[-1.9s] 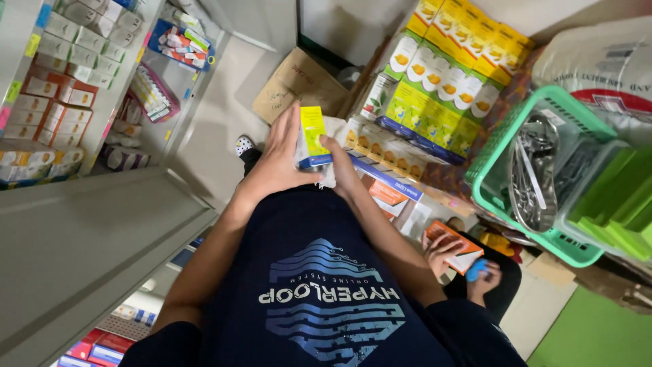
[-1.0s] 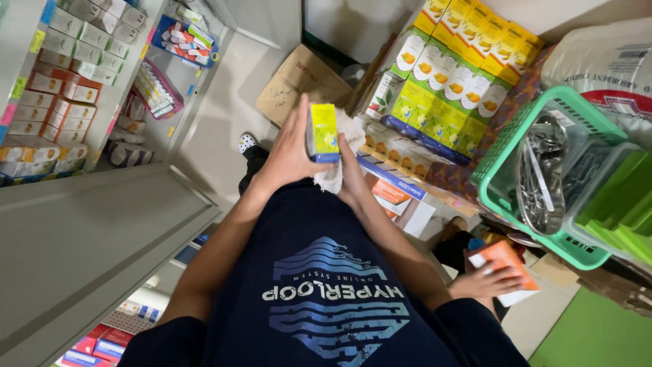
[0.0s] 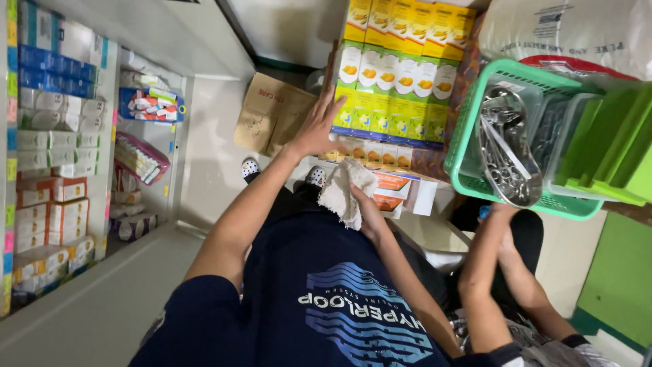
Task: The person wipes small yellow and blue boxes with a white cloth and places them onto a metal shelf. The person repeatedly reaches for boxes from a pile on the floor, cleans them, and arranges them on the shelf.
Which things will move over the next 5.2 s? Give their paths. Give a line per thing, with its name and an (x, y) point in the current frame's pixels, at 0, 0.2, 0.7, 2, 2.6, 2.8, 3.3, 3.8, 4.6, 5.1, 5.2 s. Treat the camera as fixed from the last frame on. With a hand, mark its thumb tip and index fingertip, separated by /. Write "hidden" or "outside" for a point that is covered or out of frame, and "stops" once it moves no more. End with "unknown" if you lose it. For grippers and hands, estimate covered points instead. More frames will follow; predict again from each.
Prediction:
white cloth: (345, 191) (356, 192) (370, 196) (139, 264) (91, 218) (144, 247) (79, 185) (88, 216) (110, 165) (104, 184) (105, 196)
yellow medicine box: (358, 20) (358, 20) (342, 5) (98, 223) (126, 228) (108, 206) (123, 208) (133, 215) (89, 206) (52, 217) (57, 230)
left hand: (353, 149)/(347, 97) (357, 73)/(336, 52) (349, 15)/(335, 8) (96, 230)/(113, 202) (113, 213)/(124, 199) (105, 209)/(127, 190) (100, 200)/(129, 179) (100, 192)/(128, 172) (49, 201)/(73, 180) (97, 196)/(58, 203) (88, 208)/(65, 217)
right hand: (348, 175)/(356, 187) (365, 185)/(356, 186) (385, 195)/(373, 191) (168, 278)/(127, 280) (121, 254)/(87, 189) (152, 253)/(124, 222) (91, 216)/(77, 175) (112, 238)/(77, 214) (98, 188)/(142, 175) (120, 216)/(112, 188) (114, 224)/(115, 197)

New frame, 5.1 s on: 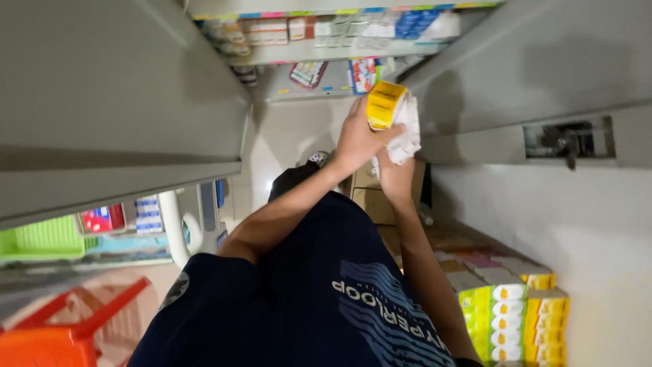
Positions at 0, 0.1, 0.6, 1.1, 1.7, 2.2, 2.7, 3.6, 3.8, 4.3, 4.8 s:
white cloth: (403, 131) (382, 124) (372, 153) (373, 140) (370, 139) (397, 167) (424, 261) (354, 303) (359, 297) (499, 304) (469, 179)
yellow medicine box: (384, 106) (357, 98) (202, 7) (180, 2) hidden hidden hidden hidden hidden hidden hidden
yellow medicine box: (546, 304) (546, 304) (546, 304) (546, 304) (546, 304) (546, 304) (546, 304) (526, 257) (528, 250) (507, 209) (466, 138)
left hand: (401, 134)/(379, 94) (374, 115)/(354, 90) (220, 1)/(193, 6) outside/(189, 3) outside/(185, 6) (258, 10)/(229, 8) (489, 274)/(503, 272) (529, 269)/(519, 248) (527, 259)/(519, 243) (511, 203)/(509, 202) (444, 141)/(451, 148)
right hand: (375, 146)/(394, 131) (360, 137)/(376, 126) (378, 152)/(376, 156) (379, 138)/(380, 141) (376, 137)/(376, 139) (405, 158)/(404, 173) (444, 276)/(424, 261) outside outside (504, 316)/(488, 305) (460, 210)/(477, 168)

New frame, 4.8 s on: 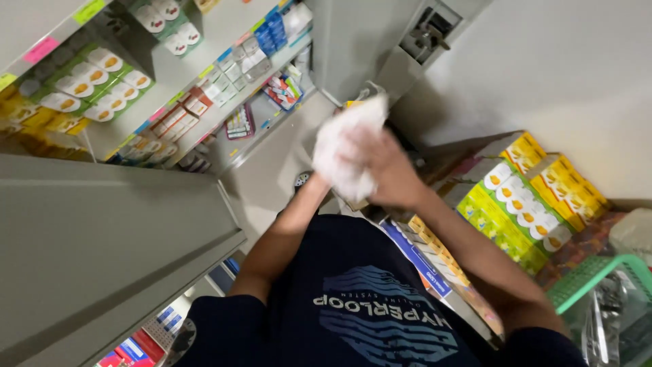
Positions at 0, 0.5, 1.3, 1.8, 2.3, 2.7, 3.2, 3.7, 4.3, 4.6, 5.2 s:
white cloth: (348, 147) (357, 100) (363, 85) (340, 141) (336, 136) (355, 119) (357, 98) (307, 145) (308, 150) (300, 151) (300, 149)
yellow medicine box: (354, 106) (348, 136) (355, 130) (351, 94) (346, 95) (335, 115) (325, 129) (266, 120) (99, 138) (96, 138) (91, 142)
left hand: (342, 120)/(356, 119) (348, 99)/(358, 85) (344, 97)/(349, 92) (330, 86)/(362, 102) (324, 92)/(345, 97) (321, 98)/(332, 94) (308, 105)/(330, 106) (283, 113)/(257, 99) (123, 137)/(93, 139) (121, 141)/(89, 148) (112, 139)/(92, 158)
right hand: (357, 175)/(351, 134) (351, 144)/(349, 110) (361, 121)/(362, 77) (334, 170)/(335, 137) (340, 167)/(336, 138) (343, 135)/(366, 106) (351, 126)/(359, 111) (304, 120)/(302, 131) (314, 134)/(316, 143) (303, 132)/(307, 143) (301, 128)/(307, 139)

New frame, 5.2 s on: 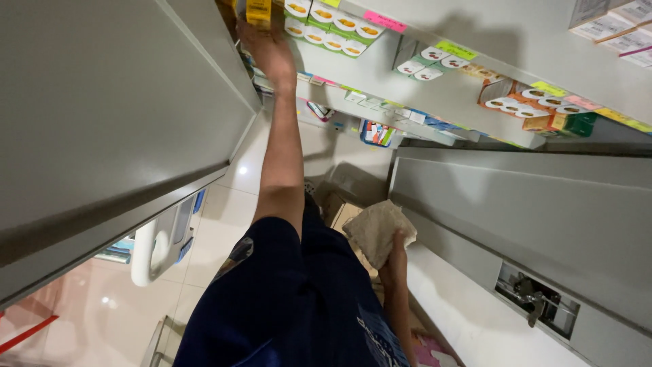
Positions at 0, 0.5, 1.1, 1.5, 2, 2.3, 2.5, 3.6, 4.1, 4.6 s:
white cloth: (378, 231) (377, 229) (375, 231) (375, 232) (373, 235) (371, 234) (370, 234) (397, 297) outside outside
yellow medicine box: (259, 12) (250, 9) (252, 4) outside outside outside outside hidden hidden hidden
left hand: (272, 26)/(239, 17) (265, 23)/(245, 20) (269, 28)/(246, 15) (273, 34)/(252, 16) (284, 36)/(273, 12) (283, 34)/(270, 11) (282, 34)/(270, 11) (403, 249)/(411, 253) outside outside
right hand: (403, 232)/(388, 227) (401, 229)/(386, 226) (398, 231)/(382, 228) (397, 233)/(382, 230) (396, 236)/(383, 231) (394, 235)/(384, 231) (393, 236)/(382, 231) (420, 324)/(406, 302) outside outside

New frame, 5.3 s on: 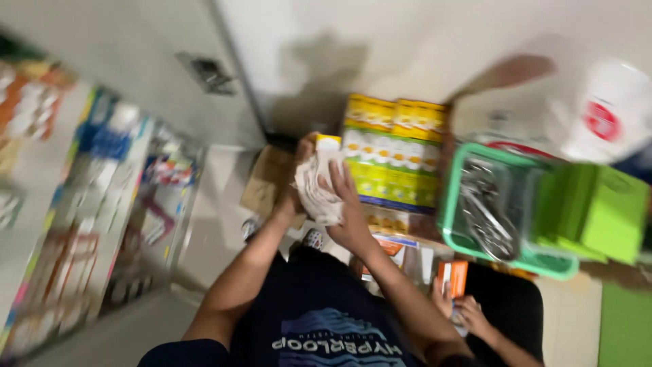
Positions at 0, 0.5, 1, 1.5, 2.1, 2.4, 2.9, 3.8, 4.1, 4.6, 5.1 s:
white cloth: (320, 188) (218, 164) (218, 222) (225, 170) (225, 198) (213, 207) (224, 156) (227, 183) (222, 159) (176, 167) (106, 221)
yellow medicine box: (328, 146) (230, 198) (218, 171) (241, 201) (212, 168) (208, 165) (216, 184) (185, 185) (184, 190) (161, 198) (93, 252)
left hand: (309, 143)/(316, 137) (207, 168)/(214, 158) (205, 169)/(218, 160) (207, 169)/(220, 160) (210, 169)/(227, 154) (209, 166)/(223, 150) (211, 168)/(213, 155) (163, 182)/(180, 164) (170, 181)/(175, 159) (153, 193)/(145, 173) (92, 241)/(81, 233)
right hand: (329, 197)/(346, 158) (234, 220)/(215, 168) (231, 258)/(209, 222) (235, 228)/(228, 169) (237, 227)/(228, 189) (226, 227)/(215, 192) (220, 187)/(224, 152) (230, 197)/(231, 191) (230, 170)/(220, 170) (174, 173)/(175, 176) (89, 217)/(113, 218)

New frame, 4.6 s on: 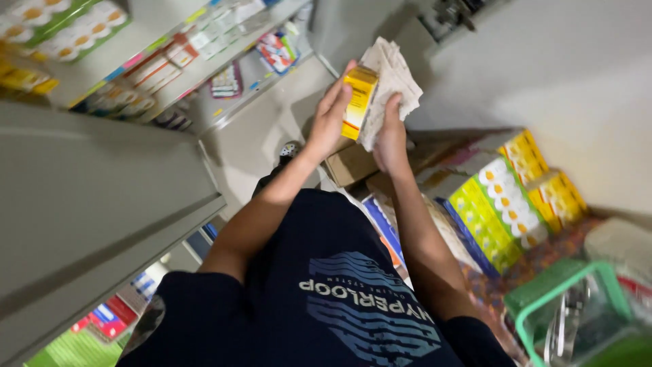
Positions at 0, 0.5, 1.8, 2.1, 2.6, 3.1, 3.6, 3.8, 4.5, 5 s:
white cloth: (390, 88) (290, 80) (256, 100) (254, 101) (254, 107) (259, 111) (258, 113) (258, 114) (265, 118) (256, 124)
yellow medicine box: (358, 103) (269, 97) (69, 74) (67, 74) (62, 70) (60, 74) (74, 64) (64, 71) (59, 70) (58, 67)
left hand: (349, 91)/(350, 66) (261, 85)/(255, 70) (90, 66)/(48, 85) (89, 71)/(56, 84) (86, 75)/(51, 78) (81, 76)/(50, 82) (88, 72)/(59, 71) (81, 76)/(50, 78) (80, 71)/(51, 81) (77, 67)/(55, 78)
right hand: (397, 95)/(370, 90) (294, 69)/(286, 79) (253, 78)/(265, 98) (251, 81)/(263, 96) (251, 87)/(263, 102) (258, 91)/(269, 110) (258, 94)/(266, 110) (257, 96)/(267, 113) (261, 100)/(280, 112) (255, 108)/(268, 128)

